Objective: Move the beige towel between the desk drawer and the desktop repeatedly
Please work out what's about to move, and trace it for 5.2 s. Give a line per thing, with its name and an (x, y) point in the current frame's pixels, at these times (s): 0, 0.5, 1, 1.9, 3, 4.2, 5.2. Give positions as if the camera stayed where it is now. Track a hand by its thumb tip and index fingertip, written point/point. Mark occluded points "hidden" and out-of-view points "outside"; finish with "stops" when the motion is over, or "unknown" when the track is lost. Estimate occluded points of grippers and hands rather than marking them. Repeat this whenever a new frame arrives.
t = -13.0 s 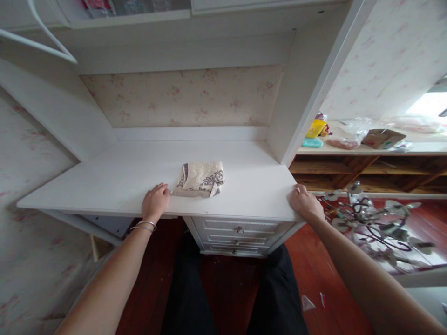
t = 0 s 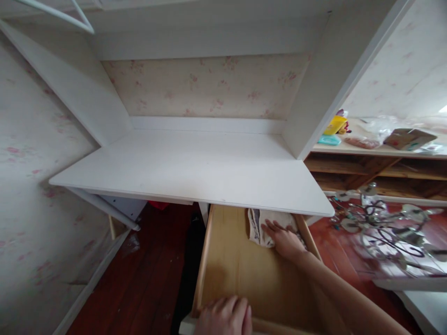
beige patterned towel: (271, 228) (275, 281) (244, 278) (231, 222) hidden (227, 226) (306, 309)
left hand: (238, 307)/(244, 309) (241, 310)/(245, 311) (240, 318)/(241, 329) (236, 313)/(237, 325) (241, 316)/(243, 327) (239, 313)/(241, 324) (243, 320)/outside
right hand: (281, 241)/(261, 226) (297, 300)/(274, 288) (252, 303)/(240, 291) (224, 232)/(219, 222) unknown

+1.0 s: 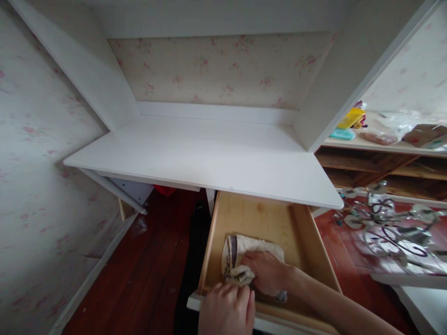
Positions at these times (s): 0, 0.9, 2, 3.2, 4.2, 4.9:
beige patterned towel: (249, 261) (237, 209) hidden (233, 212) (308, 290) (282, 289)
white-fronted wooden drawer: (265, 256) (264, 260) (271, 257) (267, 259) (270, 262) (270, 264)
left hand: (246, 293)/(246, 302) (242, 288)/(243, 298) (246, 291)/(248, 300) (245, 288)/(247, 298) (248, 294)/(249, 308) (251, 300)/(250, 311)
right hand: (256, 282)/(244, 271) (230, 218)/(226, 209) unknown

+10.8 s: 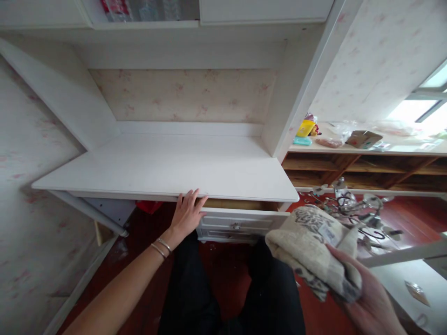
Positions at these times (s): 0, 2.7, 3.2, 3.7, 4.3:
beige patterned towel: (314, 249) hidden (254, 216) (259, 206) (217, 157)
white-fronted wooden drawer: (239, 217) (230, 203) stops
left hand: (203, 212)/(207, 197) (191, 178)/(190, 173) stops

